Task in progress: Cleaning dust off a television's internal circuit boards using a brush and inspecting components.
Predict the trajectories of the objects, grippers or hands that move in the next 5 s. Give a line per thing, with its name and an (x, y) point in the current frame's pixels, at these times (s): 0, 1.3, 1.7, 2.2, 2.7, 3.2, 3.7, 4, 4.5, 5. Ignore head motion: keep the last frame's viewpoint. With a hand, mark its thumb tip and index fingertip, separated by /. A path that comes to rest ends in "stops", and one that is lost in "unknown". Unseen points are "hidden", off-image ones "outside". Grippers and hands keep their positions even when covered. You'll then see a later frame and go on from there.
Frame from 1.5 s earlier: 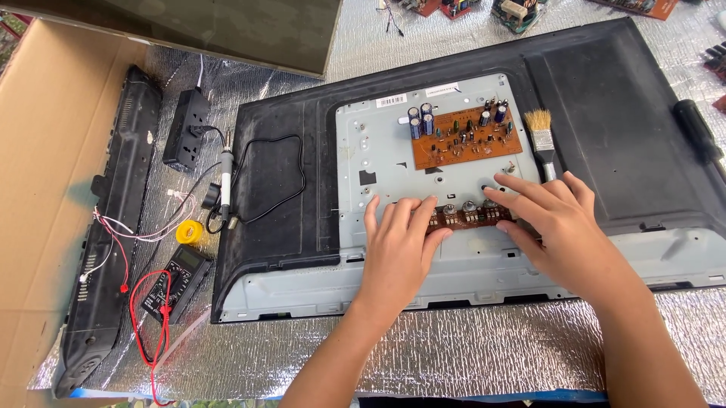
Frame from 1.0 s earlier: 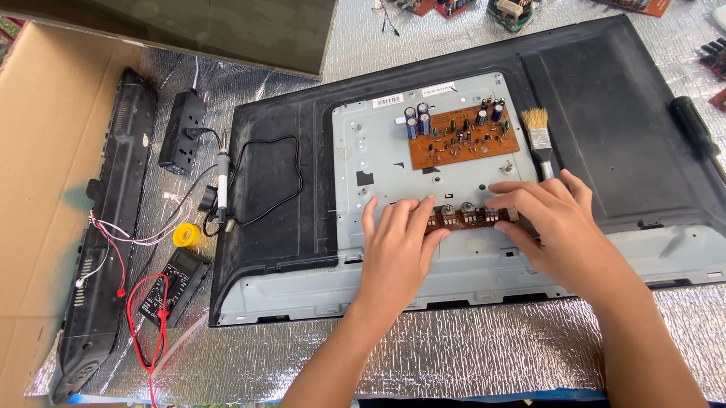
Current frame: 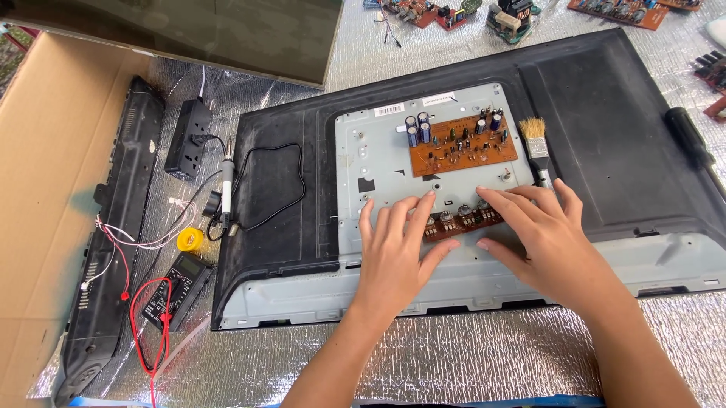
left hand: (456, 241)/(432, 196) (436, 237)/(431, 218) (441, 258)/(422, 229) (431, 248)/(423, 228) (432, 252)/(421, 230) (432, 249)/(421, 232) (433, 246)/(422, 224) stops
right hand: (484, 244)/(482, 193) (496, 237)/(485, 219) (503, 251)/(496, 224) (511, 235)/(508, 227) (512, 235)/(509, 229) (511, 234)/(507, 226) stops

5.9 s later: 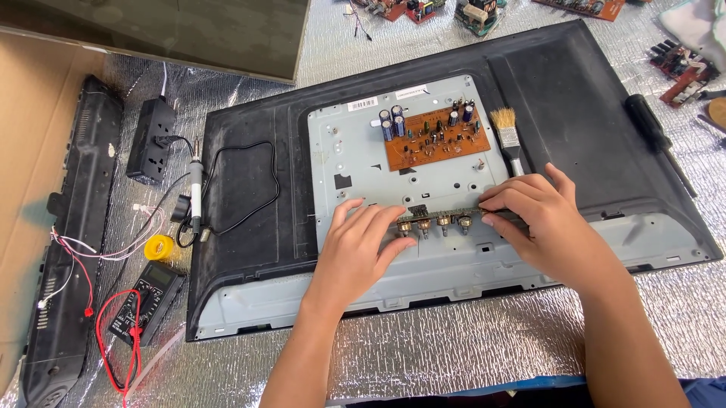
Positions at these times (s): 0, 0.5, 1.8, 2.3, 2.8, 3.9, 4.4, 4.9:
narrow brown circuit board with knobs: (440, 218) (440, 217) (436, 212) (434, 211) (435, 209) (444, 209) (436, 209) (448, 205)
left hand: (414, 240)/(402, 212) (413, 239)/(403, 211) outside outside unknown
right hand: (487, 222)/(486, 218) (488, 221)/(485, 215) (482, 212)/(479, 207) (481, 210)/(478, 204) (480, 209)/(477, 204) (486, 211)/(479, 206) (483, 207)/(484, 203) (491, 200)/(492, 194)

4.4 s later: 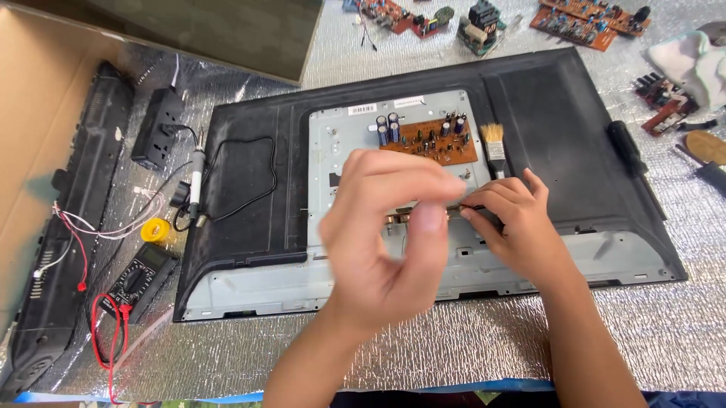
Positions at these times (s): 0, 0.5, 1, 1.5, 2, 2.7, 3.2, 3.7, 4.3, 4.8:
narrow brown circuit board with knobs: (422, 214) (431, 210) (432, 211) (433, 204) (438, 206) (452, 219) (455, 223) stops
left hand: (426, 201)/(446, 193) (414, 214)/(403, 189) (416, 227)/(413, 188) (416, 219)/(409, 192) (420, 223)/(415, 203) (440, 232)/(431, 218) (446, 236)/(436, 222) (436, 233)/(431, 228) (431, 234)/(430, 230) (439, 237)/(432, 228)
right hand: (466, 215)/(467, 211) (473, 209)/(474, 204) (479, 203)/(485, 189) (489, 205)/(489, 186) (470, 215)/(485, 196) (462, 230)/(505, 216) (460, 227)/(476, 206) (466, 247)/(465, 209) (461, 242)/(467, 207) (457, 237)/(467, 204)

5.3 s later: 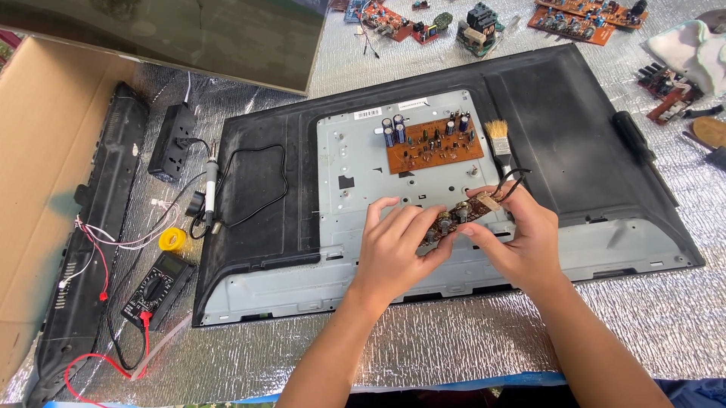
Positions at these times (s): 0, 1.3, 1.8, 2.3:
left hand: (456, 228)/(445, 211) (451, 229)/(442, 209) (449, 229)/(441, 207) (439, 229)/(430, 203)
right hand: (463, 223)/(475, 197) (473, 213)/(472, 201) (474, 214)/(480, 183) (495, 186)/(500, 172)

